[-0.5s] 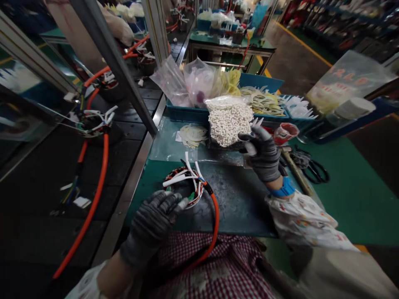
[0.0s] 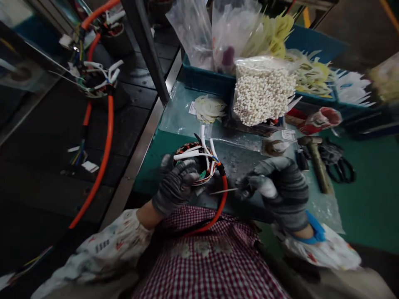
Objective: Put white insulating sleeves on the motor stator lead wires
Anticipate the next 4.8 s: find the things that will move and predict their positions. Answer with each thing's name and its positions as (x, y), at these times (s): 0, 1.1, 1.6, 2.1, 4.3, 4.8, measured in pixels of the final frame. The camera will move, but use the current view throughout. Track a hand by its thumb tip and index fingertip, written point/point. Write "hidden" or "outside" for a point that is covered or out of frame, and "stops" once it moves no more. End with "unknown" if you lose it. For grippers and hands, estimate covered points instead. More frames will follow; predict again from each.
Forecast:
white cable tie: (223, 191) (205, 186) (204, 177) hidden hidden hidden
white cable tie: hidden hidden hidden hidden (222, 187) (210, 195)
right hand: (252, 175)/(264, 176) (203, 176)/(197, 175) (204, 191)/(199, 188) (186, 164)/(186, 159) (249, 171)/(261, 176) (244, 222)/(223, 213)

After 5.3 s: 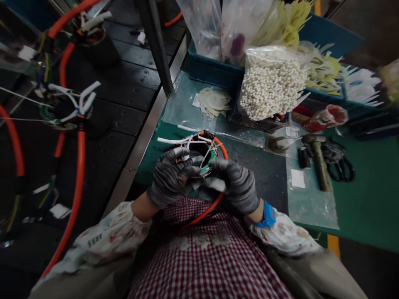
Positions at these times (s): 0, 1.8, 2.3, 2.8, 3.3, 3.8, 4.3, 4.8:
motor stator with orange cable: (198, 156) (192, 156) (196, 155) (203, 174) (208, 182) (226, 172) (230, 163) (224, 159)
white cable tie: (206, 159) (199, 180) (201, 175) (210, 212) hidden hidden hidden (223, 190)
right hand: (202, 172)/(203, 163) (272, 150)/(275, 150) (284, 143)/(290, 144) (213, 204)/(210, 190) (216, 200)/(213, 196) (233, 187)/(235, 189) (241, 172)/(242, 169) (290, 146)/(289, 137)

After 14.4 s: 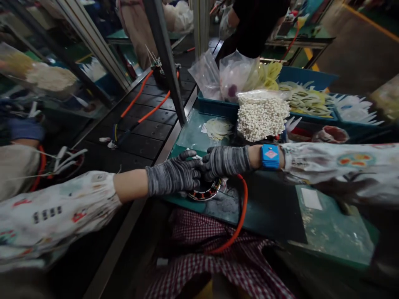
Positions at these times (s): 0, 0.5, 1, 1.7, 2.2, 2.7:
left hand: (193, 187)/(195, 186) (195, 182)/(195, 184) (216, 188)/(226, 185) (235, 199)/(229, 179) (208, 168)/(217, 166) (219, 133)/(215, 128)
right hand: (209, 179)/(207, 182) (203, 181)/(206, 183) (217, 183)/(209, 177) (240, 194)/(239, 187) unknown

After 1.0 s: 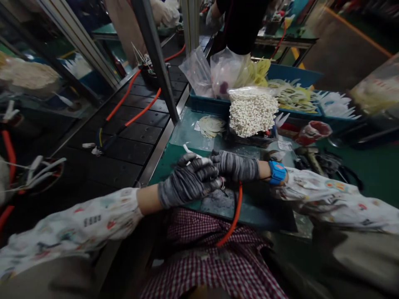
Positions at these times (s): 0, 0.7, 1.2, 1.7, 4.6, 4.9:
motor stator with orange cable: (203, 179) (197, 178) (199, 178) (196, 177) (200, 194) (203, 194)
left hand: (210, 185)/(219, 182) (228, 194)/(222, 176) (201, 165)/(210, 163) (211, 131)/(207, 127) (198, 210)/(198, 175) (204, 209)/(200, 176)
right hand: (210, 180)/(202, 174) (232, 189)/(232, 182) unknown

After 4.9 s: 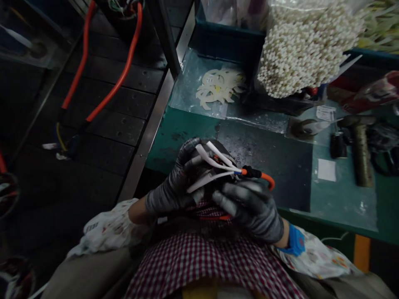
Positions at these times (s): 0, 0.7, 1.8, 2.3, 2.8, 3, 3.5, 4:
motor stator with orange cable: (211, 173) (224, 172) (235, 167) (238, 164) (222, 150) (215, 141) (217, 141) (218, 142)
left hand: (210, 188)/(209, 152) (218, 190)/(242, 159) (237, 188)/(229, 153) (234, 181)/(237, 151) (224, 163)/(219, 125) (215, 154)/(212, 119) (216, 162)/(220, 155) (206, 162)/(220, 158)
right hand: (220, 194)/(208, 195) (224, 180)/(243, 148) (235, 183)/(243, 165) (245, 171)/(257, 139) (228, 161)/(225, 150) (223, 149)/(220, 148) (287, 105)/(292, 101) (336, 100)/(347, 102)

